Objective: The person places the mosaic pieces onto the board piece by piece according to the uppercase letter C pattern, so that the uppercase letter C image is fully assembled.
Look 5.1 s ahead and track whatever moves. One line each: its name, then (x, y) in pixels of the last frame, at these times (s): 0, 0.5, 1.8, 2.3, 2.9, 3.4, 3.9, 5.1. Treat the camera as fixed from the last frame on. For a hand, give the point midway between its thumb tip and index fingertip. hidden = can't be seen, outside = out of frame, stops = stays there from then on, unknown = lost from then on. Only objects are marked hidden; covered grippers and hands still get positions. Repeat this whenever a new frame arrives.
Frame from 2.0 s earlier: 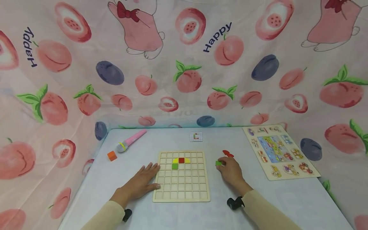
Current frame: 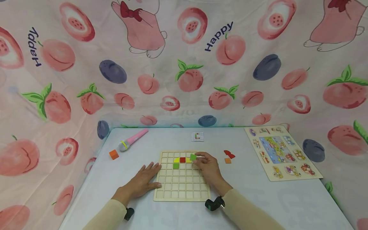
green square tile: (193, 157) (184, 161) (175, 170) stops
right hand: (195, 158) (186, 162) (177, 171) (177, 172) (179, 166) (196, 157) (227, 154) (235, 156)

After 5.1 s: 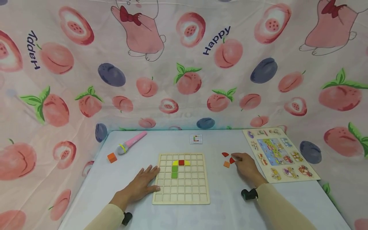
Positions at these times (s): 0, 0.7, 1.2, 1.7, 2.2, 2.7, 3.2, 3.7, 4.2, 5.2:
red quarter-circle tile: (232, 160) (231, 162) (232, 161) (232, 162) (232, 161) (232, 158) (224, 156) (206, 160) (185, 168) (175, 179)
right hand: (234, 159) (231, 162) (233, 162) (233, 162) (235, 162) (234, 159) (225, 158) (208, 161) (187, 169) (177, 180)

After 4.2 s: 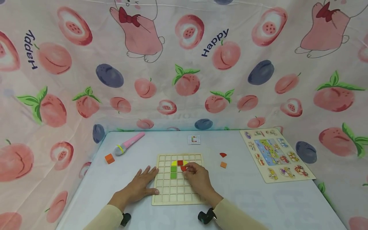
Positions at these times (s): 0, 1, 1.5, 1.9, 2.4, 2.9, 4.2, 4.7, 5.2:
red quarter-circle tile: (183, 169) (174, 180) stops
right hand: (185, 170) (175, 180) (175, 182) (176, 181) (181, 174) (211, 159) (224, 165) (226, 161) (224, 158)

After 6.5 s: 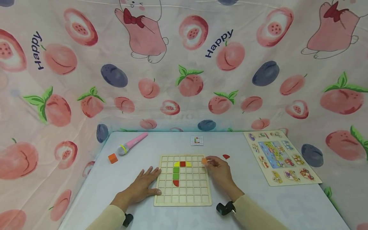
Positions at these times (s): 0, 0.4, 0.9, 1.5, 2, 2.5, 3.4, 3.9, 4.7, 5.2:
orange square tile: (204, 161) (193, 169) (184, 181) stops
right hand: (207, 162) (194, 169) (185, 180) (184, 182) (185, 183) (193, 170) (228, 154) (225, 158) (222, 158) (220, 159)

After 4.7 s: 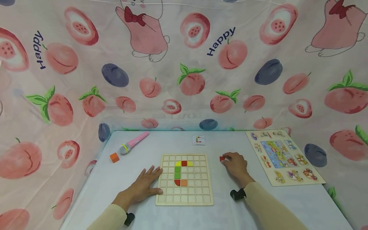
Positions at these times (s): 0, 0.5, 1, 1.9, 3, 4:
red quarter-circle tile: (222, 158) (222, 158) (222, 158) (217, 158) (194, 181) (191, 182)
right hand: (224, 158) (222, 159) (224, 158) (218, 159) (195, 181) (193, 181)

